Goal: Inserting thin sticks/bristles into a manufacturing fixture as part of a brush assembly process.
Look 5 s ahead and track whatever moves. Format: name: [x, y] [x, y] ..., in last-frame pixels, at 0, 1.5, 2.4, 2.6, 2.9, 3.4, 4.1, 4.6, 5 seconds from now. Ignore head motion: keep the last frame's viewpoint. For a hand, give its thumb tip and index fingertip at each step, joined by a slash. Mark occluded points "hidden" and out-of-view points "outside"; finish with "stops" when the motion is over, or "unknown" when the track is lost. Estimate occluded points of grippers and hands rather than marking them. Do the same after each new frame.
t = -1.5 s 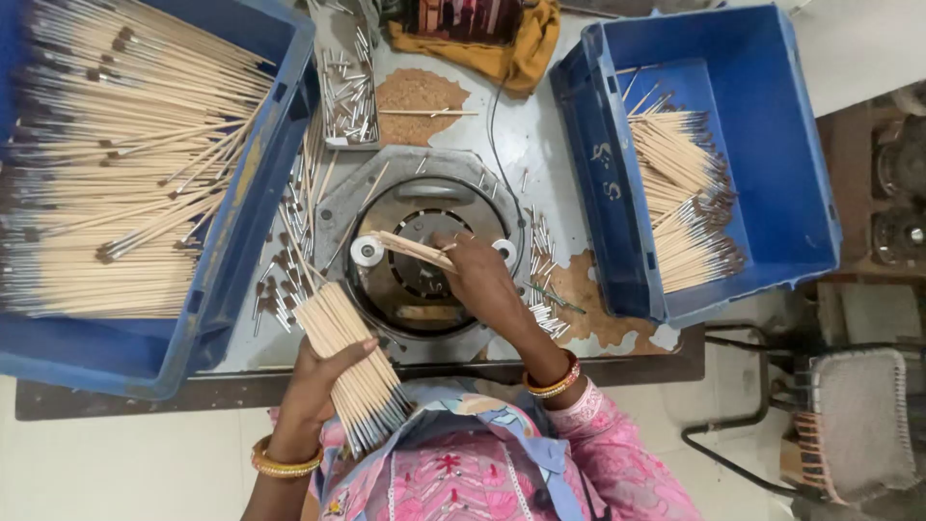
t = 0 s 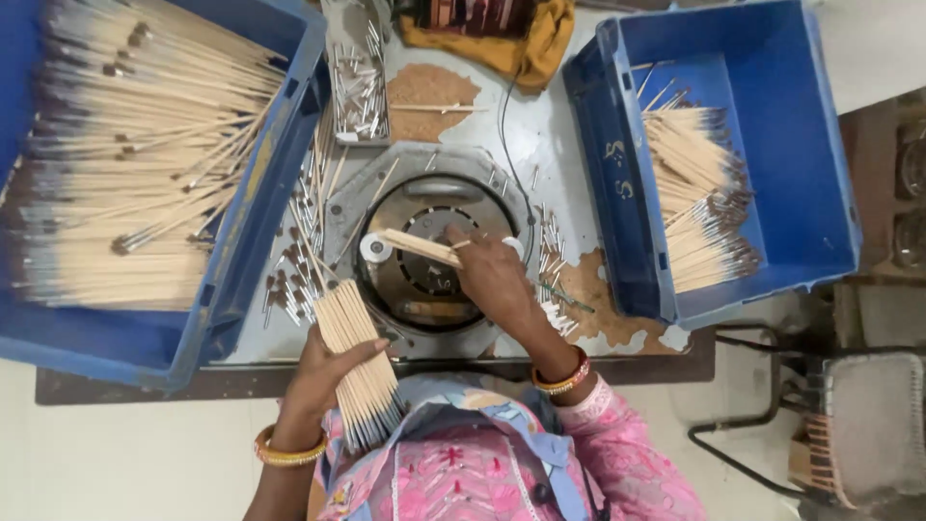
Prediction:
small bunch of wooden paintbrushes: [437, 253] [440, 250] [430, 259] [434, 253] [405, 319] [438, 252] [440, 251] [420, 298] [515, 274]
left hand: [379, 344]/[372, 329] [381, 333]/[367, 306] [371, 332]/[371, 319] [367, 341]/[365, 327] [390, 344]/[386, 317] [368, 335]/[366, 324] [384, 337]/[379, 311] [400, 342]/[389, 317] [387, 335]/[378, 312]
right hand: [463, 256]/[451, 232] [467, 256]/[454, 235] [458, 261]/[442, 237] [452, 261]/[441, 227] [411, 335]/[406, 311] [459, 261]/[449, 232] [467, 257]/[450, 229] [405, 311]/[407, 285] [476, 283]/[474, 256]

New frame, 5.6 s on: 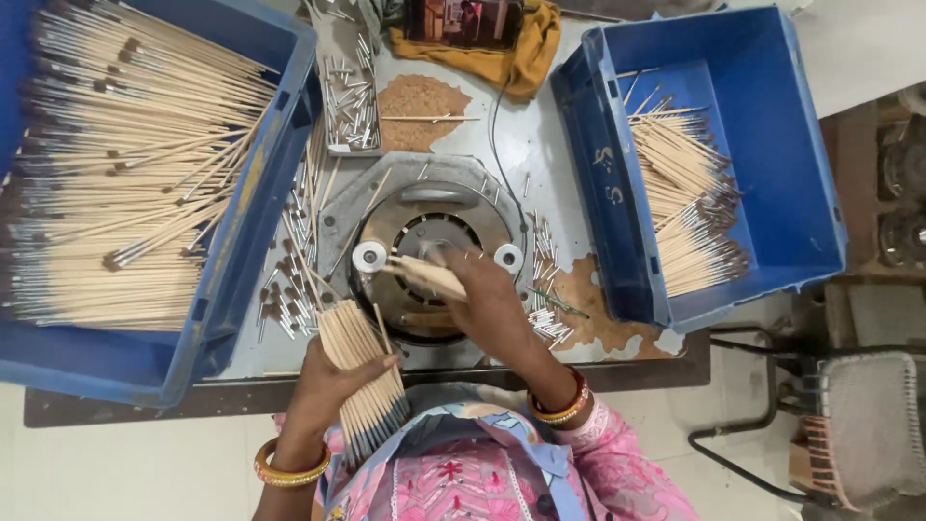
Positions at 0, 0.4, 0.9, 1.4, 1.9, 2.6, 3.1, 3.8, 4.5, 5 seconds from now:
large bundle of wooden paintbrushes: [362, 379] [366, 367] [362, 369] [352, 376] [364, 365] [365, 346] [396, 348] [351, 335] [362, 354] [378, 349]
small bunch of wooden paintbrushes: [446, 284] [450, 260] [433, 303] [440, 268] [431, 322] [457, 258] [459, 262] [462, 326] [684, 235] hidden
left hand: [389, 362]/[380, 341] [384, 343]/[373, 324] [386, 361]/[382, 342] [360, 345]/[358, 334] [404, 351]/[395, 319] [387, 340]/[380, 316] [422, 340]/[407, 309] [378, 326]/[364, 306] [374, 328]/[365, 311] [399, 338]/[391, 313]
right hand: [447, 291]/[438, 253] [475, 264]/[462, 239] [433, 311]/[432, 290] [460, 273]/[448, 241] [447, 332]/[431, 307] [443, 285]/[445, 268] [431, 284]/[444, 289] [443, 355]/[433, 348] [665, 266]/[660, 260] [541, 227]/[546, 213]

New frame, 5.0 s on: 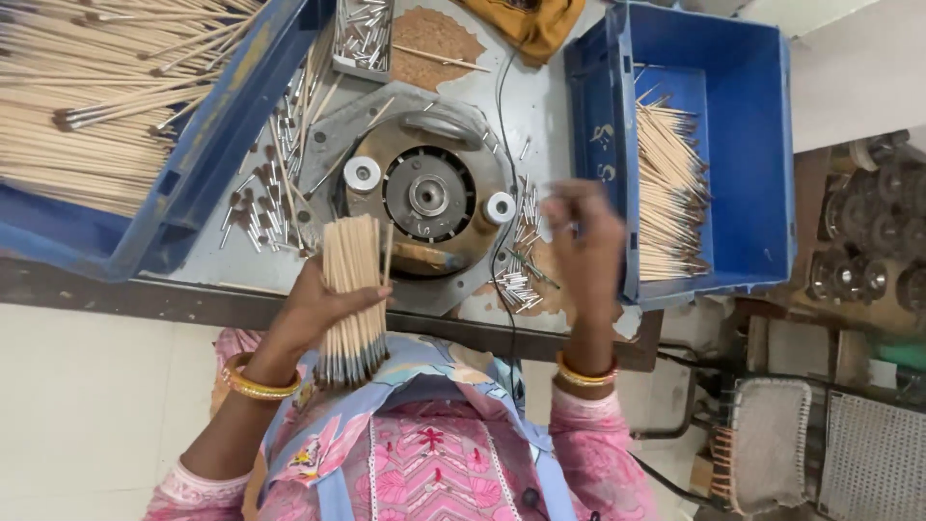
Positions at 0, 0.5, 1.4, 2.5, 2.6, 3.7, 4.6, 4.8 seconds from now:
large bundle of wooden paintbrushes: [353, 300] [318, 309] [322, 285] [328, 322] [326, 317] [344, 319] [348, 316] [332, 296]
small bunch of wooden paintbrushes: hidden [532, 217] [504, 202] [449, 210] [442, 204] [408, 264] [391, 289] [472, 196]
left hand: [379, 291]/[373, 264] [334, 268]/[336, 262] [357, 286]/[348, 252] [340, 284]/[342, 275] [343, 296]/[342, 281] [379, 309]/[373, 283] [384, 309]/[381, 285] [358, 272]/[359, 270]
right hand: [549, 202]/[556, 189] [546, 200]/[530, 201] [490, 216]/[481, 223] [462, 226]/[463, 203] [459, 220]/[458, 206] [415, 288]/[411, 261] [418, 299]/[412, 282] [494, 221]/[494, 213]

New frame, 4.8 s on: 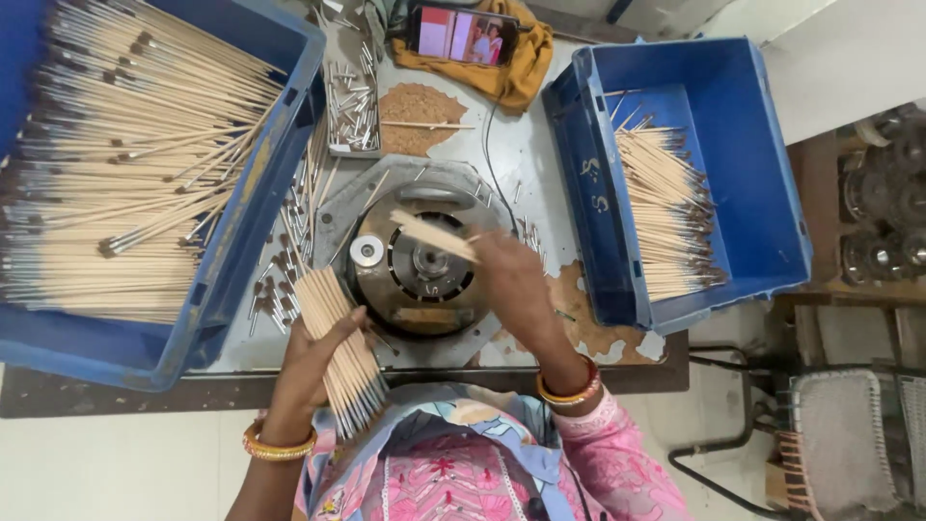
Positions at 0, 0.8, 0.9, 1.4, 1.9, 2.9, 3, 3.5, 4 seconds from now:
large bundle of wooden paintbrushes: [342, 352] [355, 368] [348, 357] [352, 370] [354, 374] [347, 375] [341, 380] [344, 357] [348, 372]
small bunch of wooden paintbrushes: [451, 243] [464, 272] [477, 253] [455, 257] [437, 261] [437, 259] [434, 264] [513, 267] [445, 271]
left hand: [362, 326]/[364, 324] [384, 353]/[377, 330] [373, 338]/[369, 332] [371, 349]/[365, 331] [359, 341]/[359, 333] [357, 352]/[359, 343] [360, 357]/[359, 344] [379, 342]/[372, 331] [367, 358]/[361, 336]
right hand: [476, 262]/[474, 255] [458, 308]/[442, 296] [469, 265]/[458, 239] [446, 274]/[439, 254] [464, 266]/[453, 248] [459, 266]/[453, 246] [448, 271]/[441, 262] [484, 270]/[478, 265] [449, 284]/[445, 258]

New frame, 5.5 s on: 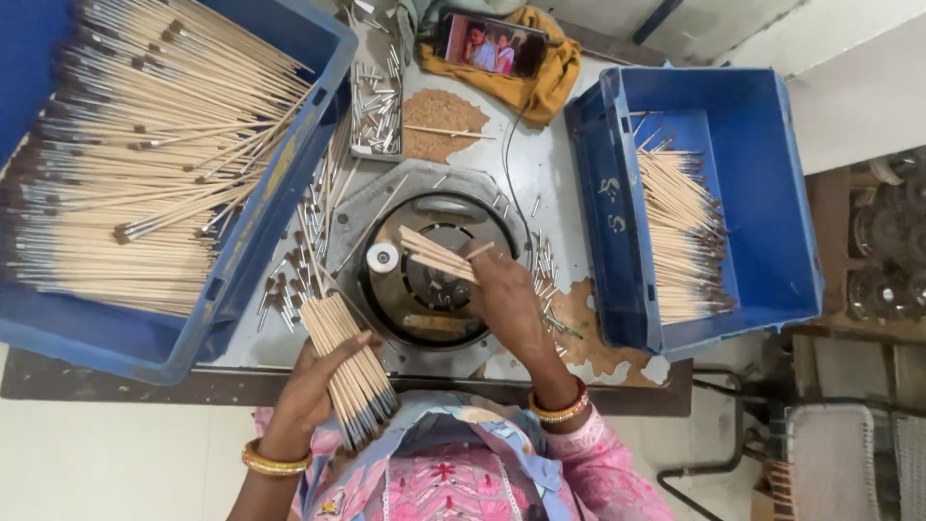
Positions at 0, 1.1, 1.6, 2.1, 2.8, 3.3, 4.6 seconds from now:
large bundle of wooden paintbrushes: [349, 368] [376, 384] [355, 364] [370, 361] [361, 360] [355, 370] [355, 370]
small bunch of wooden paintbrushes: [453, 262] [427, 360] [451, 270] [433, 334] [451, 289] [451, 270] [451, 274]
left hand: [364, 344]/[365, 337] [410, 384]/[415, 355] [371, 337]/[372, 327] [400, 357]/[396, 320] [388, 351]/[383, 329] [369, 341]/[372, 331] [372, 341]/[377, 333]
right hand: [475, 278]/[473, 262] [434, 373]/[417, 342] [474, 277]/[466, 255] [443, 344]/[439, 322] [438, 305]/[431, 286] [461, 284]/[464, 264] [478, 283]/[465, 258]

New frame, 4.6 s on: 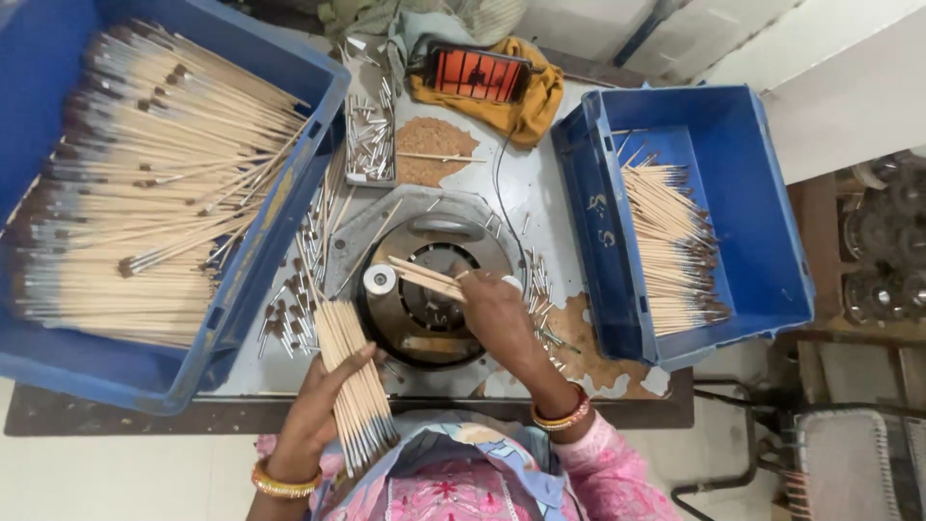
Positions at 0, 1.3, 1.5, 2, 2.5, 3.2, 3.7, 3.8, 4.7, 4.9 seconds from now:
large bundle of wooden paintbrushes: [354, 384] [364, 379] [370, 382] [357, 382] [373, 381] [363, 383] [367, 388] [363, 388] [352, 389] [366, 382]
small bunch of wooden paintbrushes: [444, 285] [449, 275] [425, 341] [445, 284] [438, 345] [446, 298] [449, 288] stops
left hand: [370, 354]/[375, 347] [383, 365]/[382, 351] [400, 374]/[395, 351] [370, 366]/[370, 356] [401, 374]/[401, 351] [390, 372]/[384, 353] [376, 361]/[378, 346] [374, 369]/[375, 353] [373, 369]/[371, 360] [392, 366]/[385, 348]
right hand: [471, 294]/[458, 269] [458, 288]/[452, 264] [428, 352]/[425, 329] [461, 290]/[456, 268] [433, 351]/[438, 341] [429, 306]/[439, 290] [468, 298]/[463, 268] [463, 292]/[456, 264] [462, 295]/[454, 267] [447, 295]/[446, 277]

